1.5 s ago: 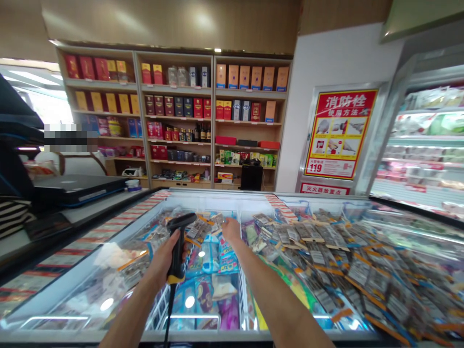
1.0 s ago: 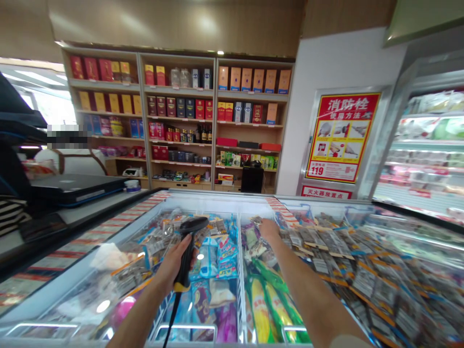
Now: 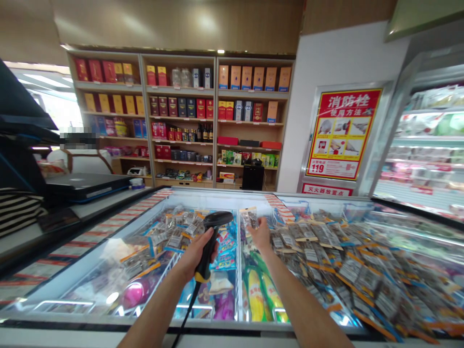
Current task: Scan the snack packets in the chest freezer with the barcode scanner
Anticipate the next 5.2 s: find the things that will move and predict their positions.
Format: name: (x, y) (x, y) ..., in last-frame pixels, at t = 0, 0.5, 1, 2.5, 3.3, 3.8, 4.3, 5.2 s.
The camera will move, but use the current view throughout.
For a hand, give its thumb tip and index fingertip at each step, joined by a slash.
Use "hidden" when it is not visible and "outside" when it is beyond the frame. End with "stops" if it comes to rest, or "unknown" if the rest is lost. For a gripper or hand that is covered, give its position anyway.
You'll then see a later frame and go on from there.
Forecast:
black and yellow barcode scanner: (210, 242) (211, 242) (190, 243) (213, 243) (218, 244) (222, 242) (182, 246) (205, 248)
clear snack packet with tan edges: (249, 218) (250, 218) (238, 223) hidden hidden hidden hidden hidden
clear snack packet with tan edges: hidden hidden hidden (272, 229) (263, 216) (263, 214) (234, 228) hidden
left hand: (214, 228)/(216, 241) (215, 229)/(219, 240) (196, 228)/(198, 238) (217, 229)/(218, 243) (226, 231)/(228, 243) (229, 226)/(232, 239) (188, 230)/(191, 243) (213, 232)/(212, 247)
right hand: (249, 226)/(255, 222) (250, 226)/(255, 221) (239, 227)/(245, 217) (278, 235)/(279, 226) (261, 224)/(269, 215) (260, 223)/(269, 213) (237, 229)/(243, 217) (270, 238)/(277, 237)

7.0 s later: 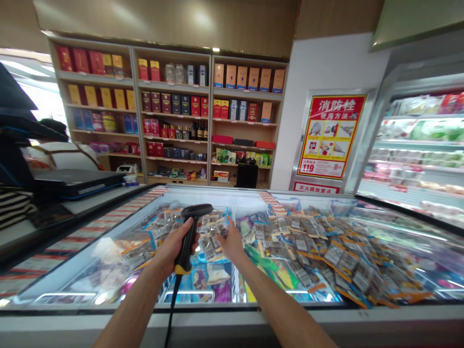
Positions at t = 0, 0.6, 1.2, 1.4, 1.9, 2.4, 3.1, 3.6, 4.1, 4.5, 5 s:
black and yellow barcode scanner: (189, 235) (184, 236) (278, 218) (294, 225) (279, 236) (281, 239) (304, 233) (304, 239) (299, 244) stops
clear snack packet with tan edges: (220, 229) (203, 227) hidden hidden hidden hidden hidden hidden hidden hidden hidden
blue-edged snack packet: hidden hidden hidden (273, 223) (250, 213) (249, 213) (217, 214) (220, 222) stops
orange-edged snack packet: hidden hidden hidden hidden hidden hidden hidden (271, 224) (245, 210) (244, 210) (223, 214)
left hand: (193, 220)/(198, 230) (188, 222)/(193, 230) (269, 221)/(263, 215) (266, 229)/(260, 224) (242, 217)/(239, 211) (241, 216)/(238, 211) (212, 218)/(209, 217) (271, 238)/(271, 223) (245, 221)/(243, 211) (244, 219)/(242, 210) (227, 221)/(226, 212)
right hand: (218, 235)/(227, 217) (215, 219)/(217, 215) (281, 207)/(273, 210) (296, 215)/(289, 215) (278, 223)/(272, 228) (279, 224)/(271, 229) (304, 222)/(297, 224) (304, 227)/(295, 230) (297, 229)/(287, 235) (297, 230)/(290, 238) (301, 228)/(293, 233)

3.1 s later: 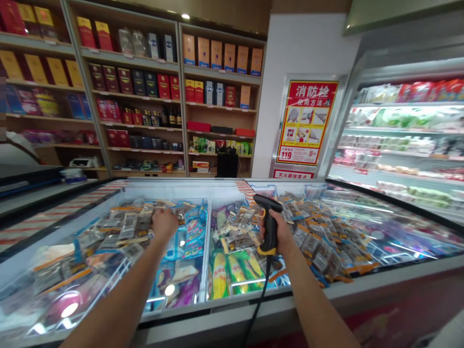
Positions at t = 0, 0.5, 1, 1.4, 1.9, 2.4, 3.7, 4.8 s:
black and yellow barcode scanner: (270, 222) (269, 229) (263, 235) (264, 236) (266, 233) (267, 233) (254, 236) (284, 231)
blue-edged snack packet: (173, 211) (173, 220) (173, 220) (173, 220) (173, 220) (173, 220) (173, 220) hidden
orange-edged snack packet: hidden (241, 216) (212, 203) (210, 203) (185, 209) (184, 213) (184, 213) hidden
clear snack packet with tan edges: hidden hidden hidden hidden hidden (229, 223) (212, 210) (202, 211)
left hand: (173, 215)/(172, 214) (240, 229)/(241, 214) (212, 214)/(211, 204) (210, 213)/(209, 203) (190, 217)/(190, 207) (225, 226)/(225, 220) (207, 215)/(205, 210) (230, 222)/(226, 207)
right hand: (270, 212)/(263, 214) (269, 216)/(261, 220) (262, 220)/(252, 226) (262, 221)/(254, 229) (266, 218)/(258, 224) (266, 218)/(257, 223) (252, 221)/(248, 237) (282, 218)/(271, 219)

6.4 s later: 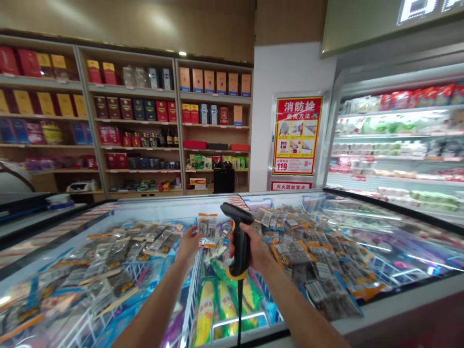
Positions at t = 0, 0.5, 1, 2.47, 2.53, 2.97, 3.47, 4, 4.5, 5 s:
black and yellow barcode scanner: (240, 238) (230, 260) (240, 250) (245, 250) (246, 250) (243, 254) (239, 258) (237, 255) (237, 255) (248, 246)
orange-edged snack packet: (207, 230) (187, 224) (182, 226) hidden hidden hidden hidden hidden hidden hidden
left hand: (203, 231)/(202, 227) (186, 227)/(184, 224) (179, 227)/(175, 225) unknown
right hand: (240, 223)/(232, 228) (225, 242)/(223, 251) (234, 235)/(233, 244) (242, 234)/(238, 245) (242, 234)/(238, 244) (238, 238)/(237, 248) (231, 243)/(232, 252) (231, 238)/(231, 249) (230, 238)/(230, 247) (242, 229)/(241, 239)

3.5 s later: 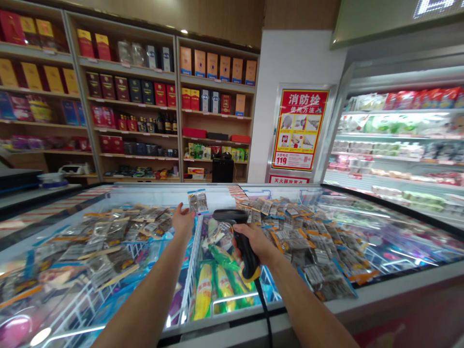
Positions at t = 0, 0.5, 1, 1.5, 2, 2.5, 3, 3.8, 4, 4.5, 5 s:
black and yellow barcode scanner: (241, 241) (240, 238) (240, 238) (251, 230) (276, 223) (269, 226) (245, 238) (246, 237) (253, 231) (277, 224) (264, 229)
blue-edged snack packet: (196, 202) (193, 200) (193, 201) (195, 204) (176, 213) (179, 220) hidden hidden hidden hidden hidden
blue-edged snack packet: hidden hidden hidden hidden hidden (236, 224) (202, 210) (208, 211) (196, 212) (188, 220) (188, 220)
right hand: (235, 226)/(235, 235) (235, 222)/(233, 232) (234, 222)/(232, 231) (245, 214)/(244, 224) (271, 209)/(270, 216) (266, 212)/(262, 218) (243, 218)/(238, 230) (244, 218)/(238, 229) (251, 215)/(247, 224) (274, 209)/(271, 216) (263, 212)/(257, 219)

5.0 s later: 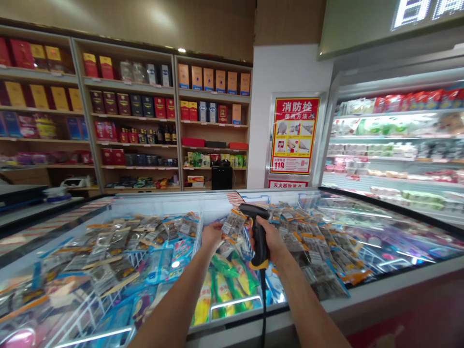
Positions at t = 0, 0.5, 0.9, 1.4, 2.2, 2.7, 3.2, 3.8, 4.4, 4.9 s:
black and yellow barcode scanner: (258, 233) (249, 238) (251, 236) (254, 234) (258, 233) (247, 239) (249, 237) (270, 227) (268, 229) (250, 237)
orange-edged snack packet: (233, 226) (222, 222) (214, 216) (176, 222) (169, 226) (169, 226) (169, 226) hidden hidden hidden
clear snack packet with tan edges: hidden hidden hidden hidden (228, 227) (213, 219) (205, 218) hidden hidden hidden
orange-edged snack packet: hidden hidden hidden hidden hidden hidden hidden hidden (237, 219) (214, 218)
left hand: (222, 231)/(225, 226) (211, 231)/(213, 226) (204, 229)/(205, 223) (171, 224)/(172, 217) (218, 224)/(215, 218) (208, 228)/(208, 220) (200, 226)/(200, 219) (198, 219)/(195, 211) (233, 222)/(232, 219) (208, 231)/(208, 222)
right hand: (257, 217)/(251, 224) (248, 220)/(243, 231) (250, 219)/(244, 227) (252, 219)/(247, 227) (256, 217)/(252, 226) (245, 223)/(240, 236) (247, 221)/(242, 232) (267, 214)/(265, 223) (266, 215)/(264, 224) (248, 221)/(242, 229)

